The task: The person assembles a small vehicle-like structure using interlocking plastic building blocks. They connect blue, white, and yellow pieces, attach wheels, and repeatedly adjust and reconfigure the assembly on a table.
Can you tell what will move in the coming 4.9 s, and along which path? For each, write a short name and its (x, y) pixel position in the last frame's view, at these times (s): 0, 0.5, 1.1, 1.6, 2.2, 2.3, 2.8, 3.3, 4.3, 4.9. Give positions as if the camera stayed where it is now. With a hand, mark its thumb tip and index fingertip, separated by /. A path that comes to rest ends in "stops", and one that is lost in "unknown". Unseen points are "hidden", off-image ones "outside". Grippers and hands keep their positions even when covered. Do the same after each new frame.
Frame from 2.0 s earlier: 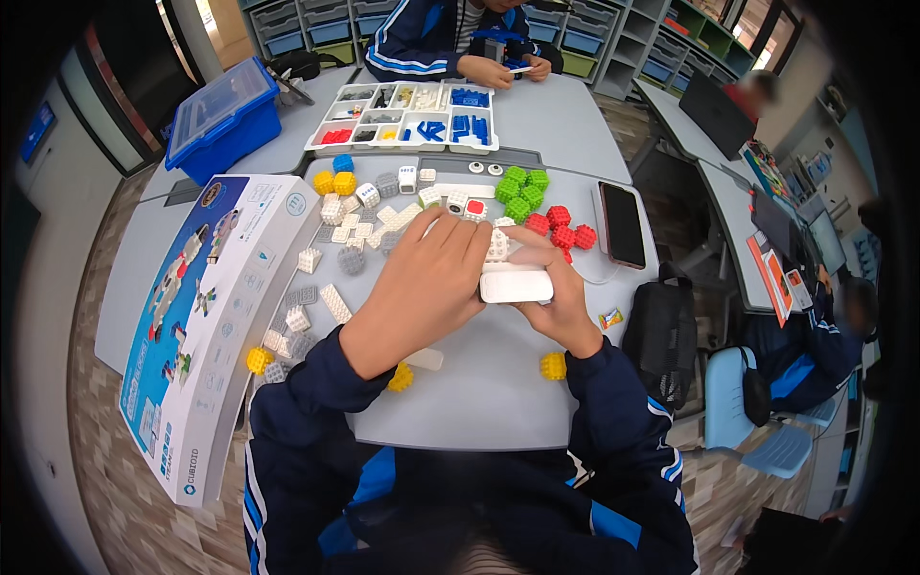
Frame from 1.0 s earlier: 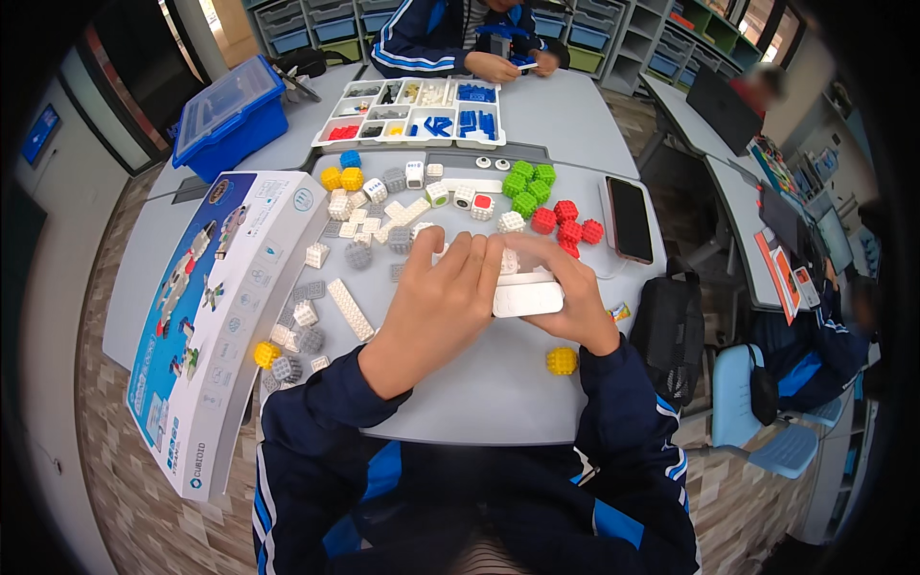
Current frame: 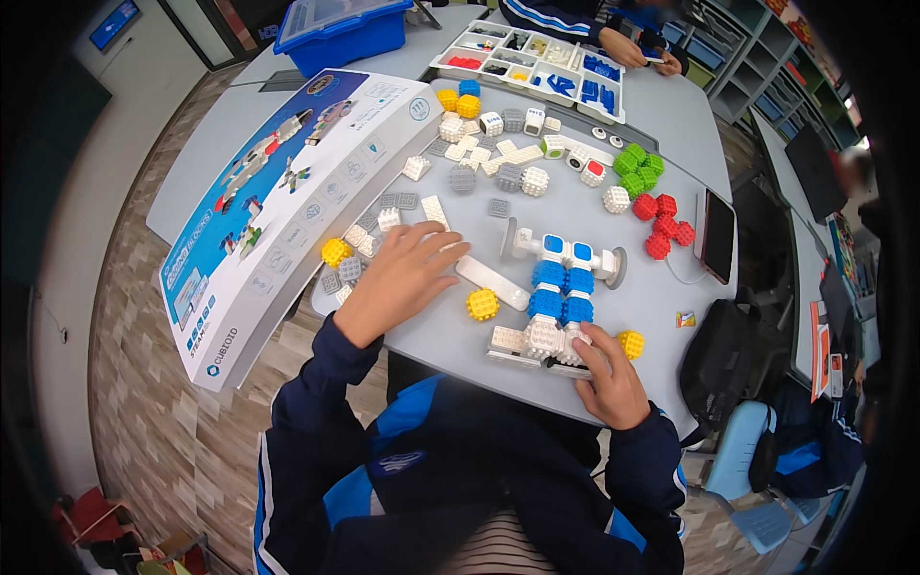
long white flat plate: (493, 282) (468, 258) (608, 320) (592, 296) (585, 311) (584, 312) (582, 319) stops
left hand: (450, 284)/(464, 249) (442, 270)/(444, 243) (499, 331)/(505, 301) (516, 273)/(520, 288) (520, 272)/(520, 275) (523, 271)/(520, 276) (523, 287)/(515, 265) (542, 373)/(571, 321) (547, 372)/(567, 329) (535, 371)/(556, 320)
right hand: (586, 375)/(574, 340) (590, 381)/(603, 332) (596, 339)/(594, 315) (598, 304)/(588, 301) (590, 322)/(587, 293) (586, 330)/(587, 301) (584, 332)/(588, 306) (576, 338)/(585, 308) (578, 335)/(580, 331) (574, 335)/(579, 324)

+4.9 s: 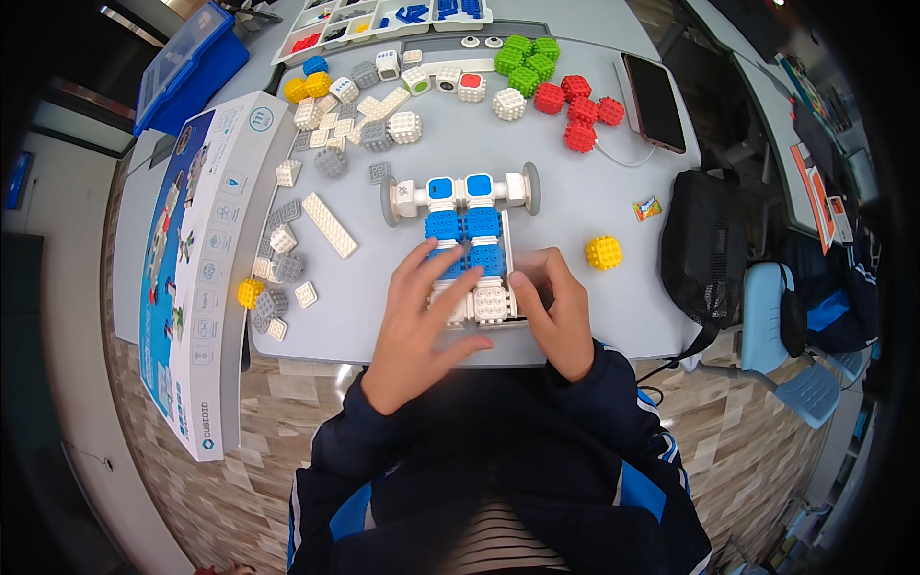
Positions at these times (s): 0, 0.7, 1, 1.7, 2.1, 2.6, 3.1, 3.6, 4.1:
white block foot with rounded plate: hidden (416, 316) (412, 316) (410, 319) (409, 321) hidden hidden hidden (421, 337)
left hand: (481, 333)/(476, 273) (452, 211)/(463, 230) (455, 201)/(474, 221) (448, 198)/(467, 214) (463, 246)/(457, 239) (493, 313)/(457, 244) (490, 313)/(457, 242) (496, 315)/(467, 237) (441, 320)/(415, 233)
right hand: (512, 277)/(515, 262) (506, 277)/(508, 230) (501, 278)/(503, 235) (493, 280)/(496, 235) (500, 320)/(499, 231) (490, 334)/(495, 243) (494, 341)/(498, 247) (491, 337)/(501, 245) (499, 337)/(505, 248)

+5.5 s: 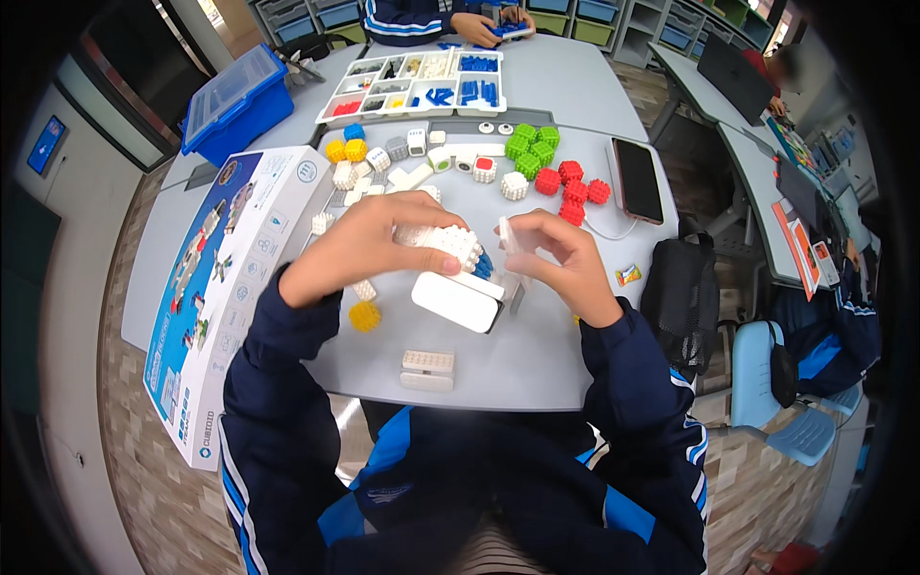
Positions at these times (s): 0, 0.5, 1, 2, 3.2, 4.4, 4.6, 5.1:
blue and white block vehicle with wheels: (457, 259) (444, 244) (464, 263) (477, 271) (463, 280) (442, 288) (453, 279) (467, 274)
long white flat plate: (510, 252) (477, 259) (490, 283) (505, 290) (478, 303) (445, 329) (446, 316) (455, 308)
left hand: (448, 277)/(462, 235) (434, 271)/(459, 229) (451, 289)/(471, 247) (473, 286)/(483, 244) (437, 312)/(463, 262) (430, 362)/(427, 295) (421, 326)/(431, 287) (433, 317)/(442, 279)
right hand: (502, 268)/(503, 232) (478, 275)/(480, 249) (489, 285)/(496, 263) (485, 306)/(492, 247) (481, 315)/(472, 260) (472, 319)/(471, 282) (485, 311)/(484, 274) (487, 317)/(497, 275)

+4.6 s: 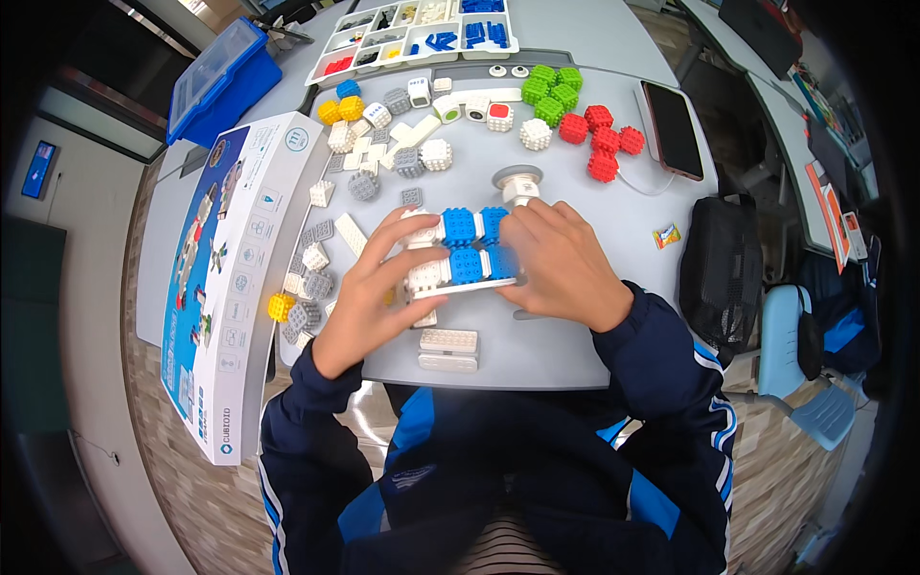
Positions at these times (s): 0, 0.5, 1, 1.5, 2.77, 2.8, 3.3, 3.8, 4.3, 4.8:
blue and white block vehicle with wheels: (471, 246) (487, 238) (488, 238) (487, 239) (486, 237) (486, 237) (488, 235) (488, 236) (488, 236) (492, 245)
long white flat plate: (466, 287) (470, 271) (467, 271) (468, 270) (467, 269) (467, 269) (465, 270) (560, 260) stops
left hand: (438, 302)/(446, 258) (451, 289)/(458, 247) (448, 294)/(458, 243) (440, 289)/(454, 210) (447, 288)/(433, 240) (447, 288)/(433, 240) (427, 299)/(437, 240) (415, 280)/(422, 228) (417, 173)/(438, 165) (444, 176)/(466, 201)
right hand: (510, 279)/(507, 238) (512, 285)/(522, 240) (518, 281)/(519, 237) (517, 285)/(523, 242) (507, 286)/(509, 239) (507, 286)/(509, 239) (508, 280)/(503, 274) (564, 269)/(571, 247) (595, 214)/(595, 186) (557, 183)/(556, 184)

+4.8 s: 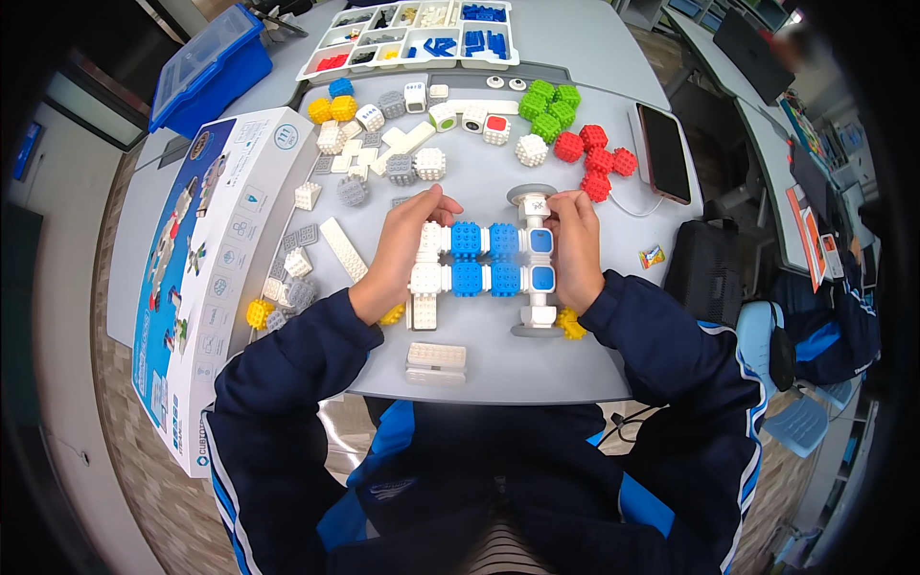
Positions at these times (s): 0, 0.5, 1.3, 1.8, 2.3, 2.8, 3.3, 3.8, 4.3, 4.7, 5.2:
blue and white block vehicle with wheels: (480, 259) (477, 263) (482, 355) (479, 379) (495, 438) (487, 475) (485, 423) (471, 376) (478, 196) (485, 202) (476, 222)
long white flat plate: (553, 284) (553, 284) (553, 284) (553, 284) (553, 284) (553, 284) (553, 284) (553, 284) (553, 284) (567, 300) (570, 317)
left hand: (437, 186)/(457, 213) (433, 198)/(429, 233) (412, 262)/(423, 313) (404, 291)/(411, 339) (409, 340)/(493, 367) (439, 398)/(490, 421) (325, 359)/(410, 329) (388, 309)/(436, 307) (449, 202)/(449, 170) (454, 197)/(454, 171) (457, 261)/(458, 191)
right hand: (548, 200)/(546, 200) (544, 229)/(541, 216) (545, 285)/(523, 298) (543, 303)/(530, 311) (543, 406)/(543, 364) (529, 456)/(537, 411) (543, 380)/(532, 356) (514, 310)/(510, 305) (510, 147)/(501, 155) (588, 278)/(589, 248) (589, 321)/(594, 298)

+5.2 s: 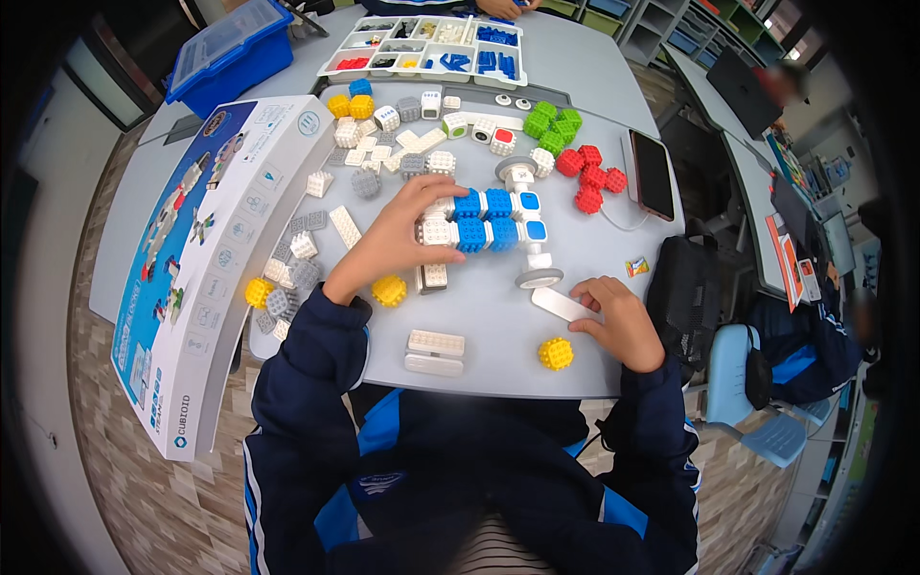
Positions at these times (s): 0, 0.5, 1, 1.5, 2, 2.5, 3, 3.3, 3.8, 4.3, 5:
long white flat plate: (566, 308) (482, 252) (463, 251) (460, 247) (464, 240) (465, 240) (484, 241) (481, 241) (478, 239) (471, 238) (463, 237)
left hand: (460, 256)/(467, 191) (434, 214)/(431, 186) (444, 271)/(455, 227) (446, 268)/(457, 228) (446, 266)/(455, 228) (443, 262)/(455, 226) (439, 260)/(455, 228) (439, 262)/(452, 226) stops
right hand: (577, 325)/(582, 302) (531, 257)/(531, 242) (495, 261)/(498, 251) (494, 259)/(499, 249) (495, 260)/(503, 250) (489, 258)/(500, 250) (515, 262)/(517, 217) (514, 260)/(517, 223) (512, 258)/(516, 220) (485, 262)/(485, 220) (480, 257)/(478, 215)

